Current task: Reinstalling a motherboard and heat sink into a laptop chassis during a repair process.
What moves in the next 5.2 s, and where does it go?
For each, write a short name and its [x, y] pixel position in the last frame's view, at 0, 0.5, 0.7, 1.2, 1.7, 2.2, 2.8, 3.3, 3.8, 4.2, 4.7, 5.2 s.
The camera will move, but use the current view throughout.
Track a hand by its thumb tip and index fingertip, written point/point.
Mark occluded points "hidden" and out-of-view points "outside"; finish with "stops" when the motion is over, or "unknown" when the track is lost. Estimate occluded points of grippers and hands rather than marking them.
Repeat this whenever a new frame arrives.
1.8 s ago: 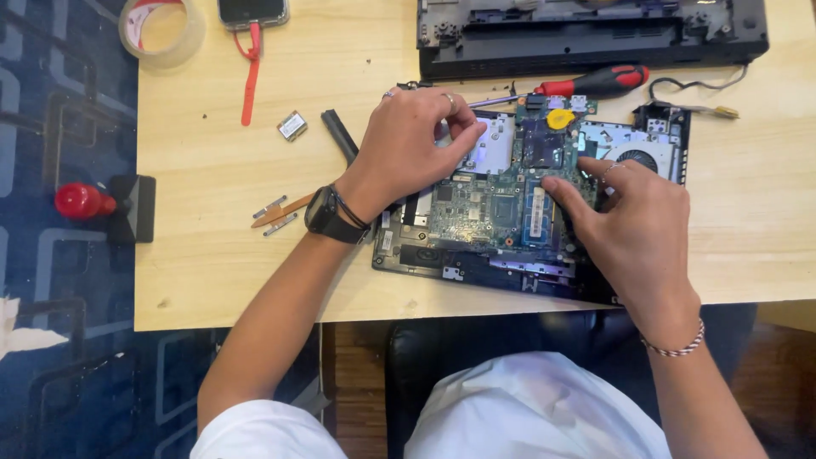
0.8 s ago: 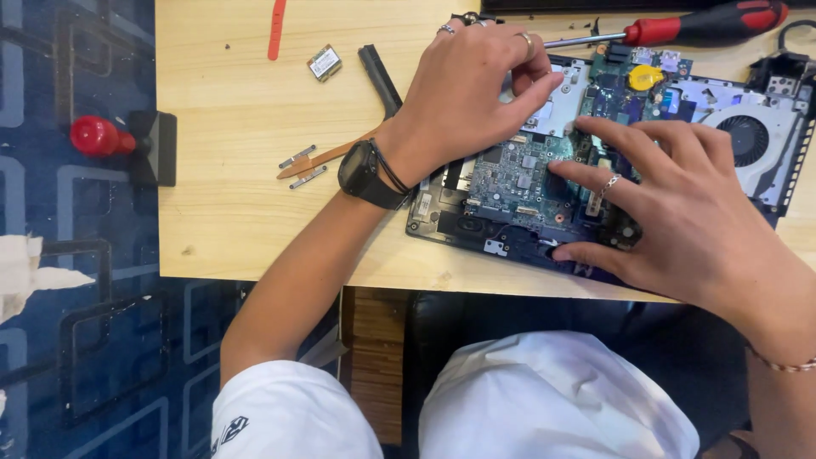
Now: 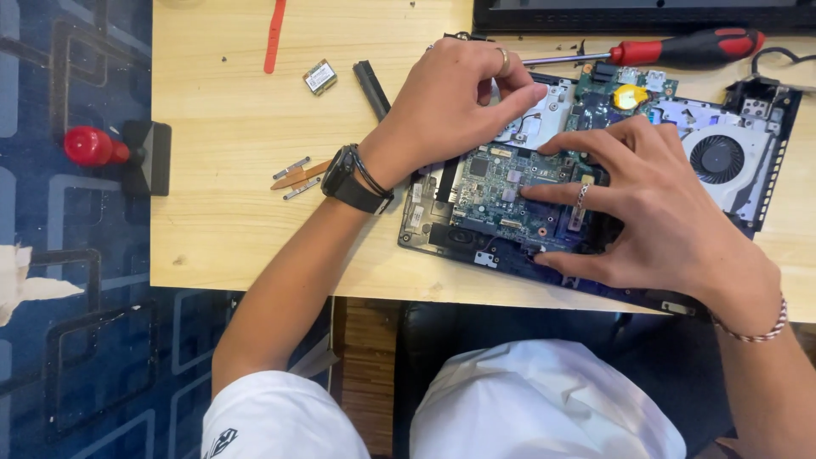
green laptop motherboard: [558, 189] [560, 180] [559, 179] [560, 176] [570, 174] [580, 186] [532, 162] [591, 98] [578, 107] [578, 92] [573, 110] [686, 126]
left hand: [545, 90]/[526, 109] [546, 91]/[520, 111] [546, 91]/[522, 112] [548, 92]/[521, 112] [547, 90]/[524, 111] [562, 114]/[543, 89] [530, 49]/[539, 24] [554, 76]/[571, 57] [536, 52]/[554, 24] [523, 46]/[517, 53] [517, 63]/[480, 79] [543, 116]/[541, 60]
right hand: [540, 265]/[523, 199] [545, 259]/[526, 199] [544, 256]/[529, 197] [548, 257]/[532, 199] [543, 254]/[534, 196] [501, 209]/[549, 175] [553, 263]/[572, 156] [595, 232]/[630, 104] [625, 210]/[661, 102] [546, 188]/[584, 148] [655, 124]/[742, 79] [803, 142]/[782, 176]

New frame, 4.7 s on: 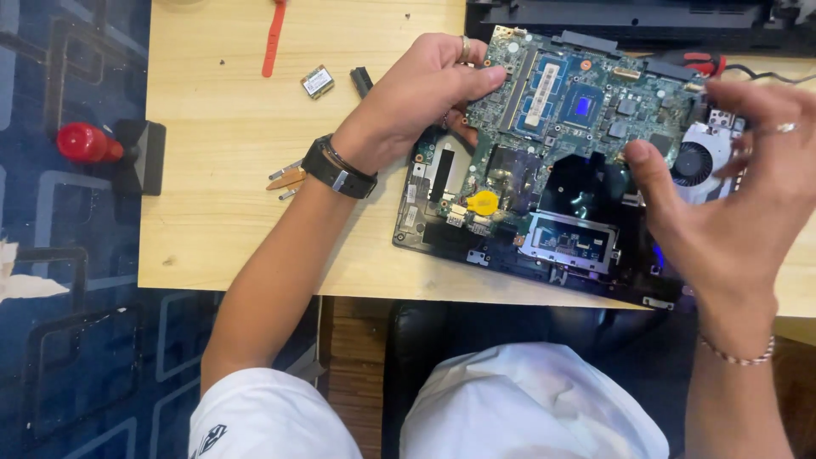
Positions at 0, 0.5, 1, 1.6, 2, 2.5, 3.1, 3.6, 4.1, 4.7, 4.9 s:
green laptop motherboard: [561, 117] [662, 137] [603, 170] [627, 138] [647, 136] [633, 154] [637, 148] [621, 157] [624, 160] [630, 168] [641, 172]
thin red and black speaker wire: hidden hidden [544, 261] [544, 261] [544, 261] [544, 261] [553, 275] [565, 289] [564, 287] [567, 290] [572, 290]
thin black and white antenna wires: hidden [520, 112] [509, 123] [510, 128] [521, 116] [529, 110] [531, 128] stops
left hand: [509, 74]/[475, 87] [533, 124]/[530, 72] [520, 96]/[517, 93] [523, 101]/[497, 117] [520, 123]/[507, 119] [523, 122]/[516, 117] [516, 263]/[508, 200] [528, 316]/[501, 235] [536, 316]/[500, 230] [550, 310]/[508, 242] [553, 312]/[512, 237]
right hand: [636, 130]/[711, 90] [766, 152]/[749, 182] [699, 173]/[733, 115] [726, 143]/[760, 86] [745, 140]/[776, 85] [737, 144]/[760, 91] [748, 135]/[775, 88] [732, 146]/[766, 105] [728, 147]/[765, 95] [738, 161]/[782, 111] [744, 167]/[784, 125]

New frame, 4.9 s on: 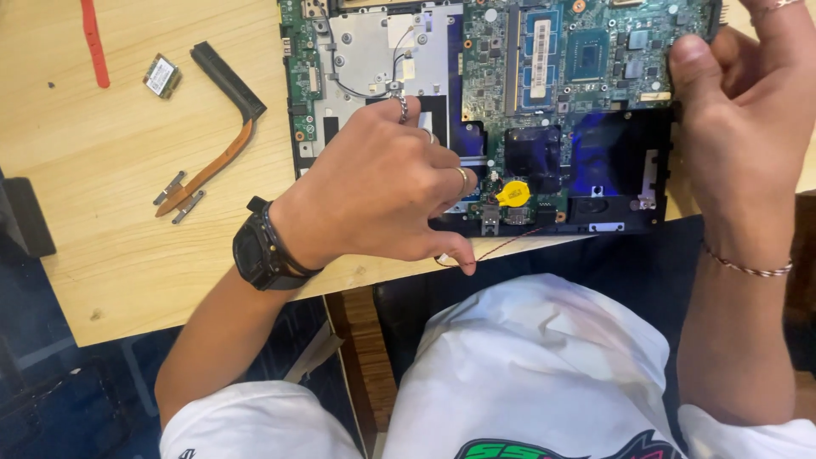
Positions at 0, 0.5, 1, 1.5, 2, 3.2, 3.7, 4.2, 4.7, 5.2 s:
green laptop motherboard: [564, 79] [557, 80] [557, 84] [560, 82] [553, 94] [552, 86] stops
thin red and black speaker wire: [502, 245] [509, 251] [508, 232] [522, 198] [512, 186] [518, 221] [518, 221] [518, 221] hidden hidden
left hand: [483, 277]/[422, 203] [490, 307]/[444, 225] [506, 250]/[447, 198] [512, 210]/[488, 111] [512, 201]/[501, 32] [482, 164]/outside [485, 148]/outside [476, 141]/outside [475, 141]/outside [465, 139]/outside
right hand: [683, 38]/outside [671, 36]/outside [665, 42]/outside [661, 45]/outside [652, 61]/outside [632, 131]/outside [633, 131]/outside [638, 132]/outside [635, 125]/outside [642, 128]/outside

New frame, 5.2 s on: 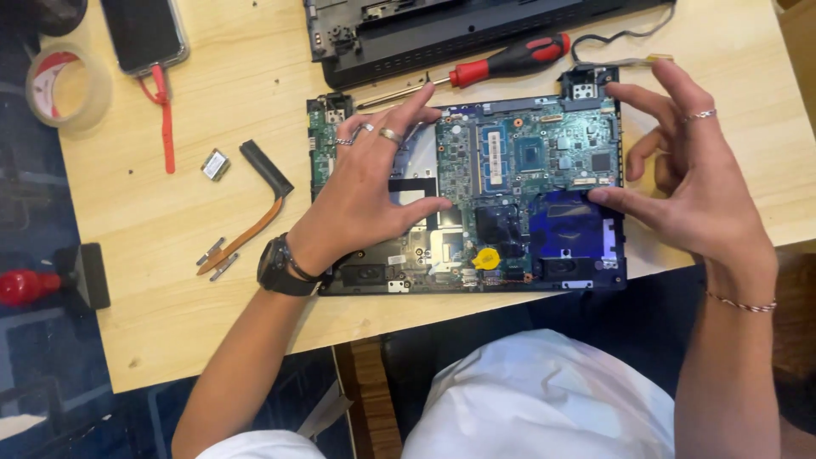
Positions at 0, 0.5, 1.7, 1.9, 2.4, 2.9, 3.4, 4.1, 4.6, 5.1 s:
green laptop motherboard: [515, 171] [512, 165] [483, 129] [458, 143] [410, 169] [415, 174] [409, 171] [408, 168] [412, 101] [454, 112]
left hand: [454, 210]/[427, 90] [443, 196]/[426, 88] [408, 167]/[372, 54] [384, 179]/[351, 55] [346, 206]/[307, 92] [357, 206]/[324, 102] [351, 202]/[314, 104] [346, 206]/[317, 108] [272, 111]/[338, 66] [323, 114]/[336, 53]
right hand: [594, 201]/[650, 64] [605, 201]/[659, 66] [602, 171]/[635, 23] [575, 183]/[584, 42] [506, 199]/[526, 70] [507, 207]/[521, 81] [509, 199]/[527, 76] [453, 202]/[423, 95] [443, 165]/[489, 22] [529, 119]/[535, 122]

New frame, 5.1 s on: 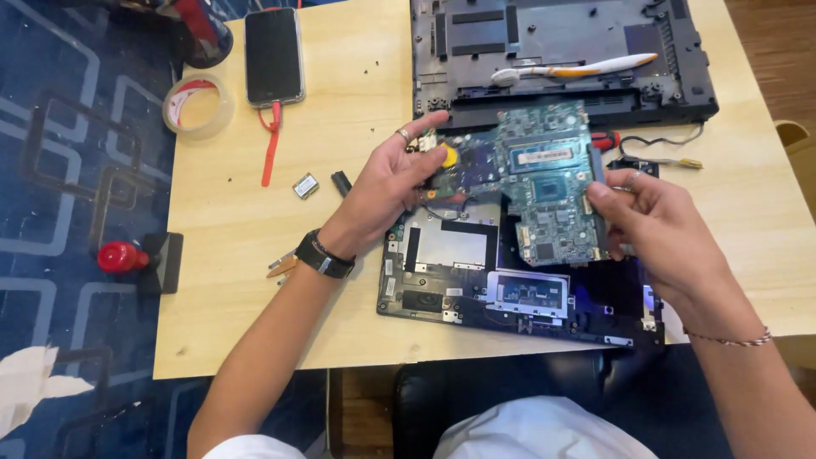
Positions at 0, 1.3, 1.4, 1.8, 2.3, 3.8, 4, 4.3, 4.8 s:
green laptop motherboard: [533, 172] [500, 215] [502, 215] [511, 213] [521, 204] [512, 206] [511, 207] [512, 207] [511, 192]
thin black and white antenna wires: [460, 192] [460, 192] [460, 192] [460, 192] [460, 192] [456, 216] [457, 217] [458, 221] [446, 219]
left hand: [442, 154]/[445, 114] [439, 171]/[439, 159] [442, 170]/[444, 159] [452, 169]/[442, 151] [432, 152]/[442, 128] [454, 217]/[448, 213] [455, 220]/[447, 219] [459, 227]/[446, 230] [389, 171]/[377, 191]
right hand: [590, 188]/[593, 192] [591, 234]/[599, 205] [585, 241]/[596, 204] [588, 241]/[595, 208] [494, 240]/[505, 143] [480, 216]/[477, 161] [478, 220]/[475, 168] [479, 220]/[475, 171] [485, 193]/[489, 150]

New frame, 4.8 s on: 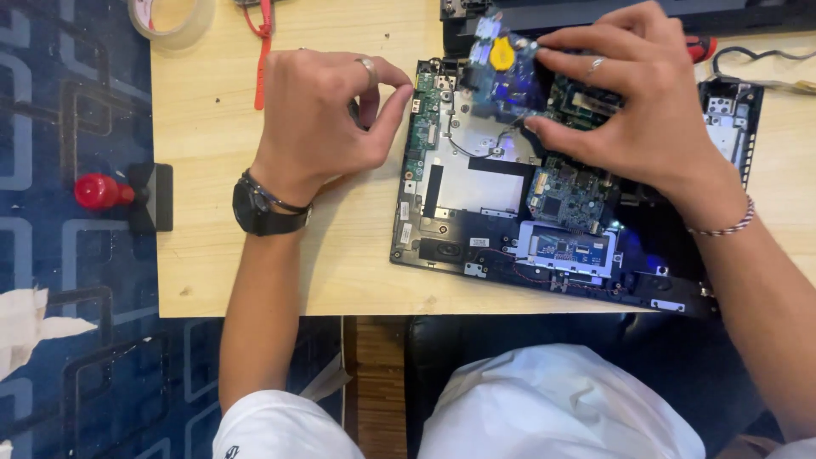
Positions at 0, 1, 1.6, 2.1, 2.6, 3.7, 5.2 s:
green laptop motherboard: [561, 117] [555, 144] [569, 139] [583, 121] [587, 117] [586, 119] [579, 137]
thin black and white antenna wires: [474, 152] [452, 129] [469, 150] [471, 146] [503, 132] [498, 143] [495, 149]
left hand: [406, 86]/[390, 113] [448, 123]/[448, 116] [448, 86]/[451, 85] [463, 98]/[448, 106] [508, 131]/[496, 136] [476, 149]/[470, 154] [478, 154]/[471, 153]
right hand: [526, 119]/[539, 58] [509, 155]/[526, 101] [528, 145]/[538, 88] [537, 124]/[554, 65] [540, 114]/[557, 57] [541, 116]/[559, 62] [541, 147]/[540, 86]

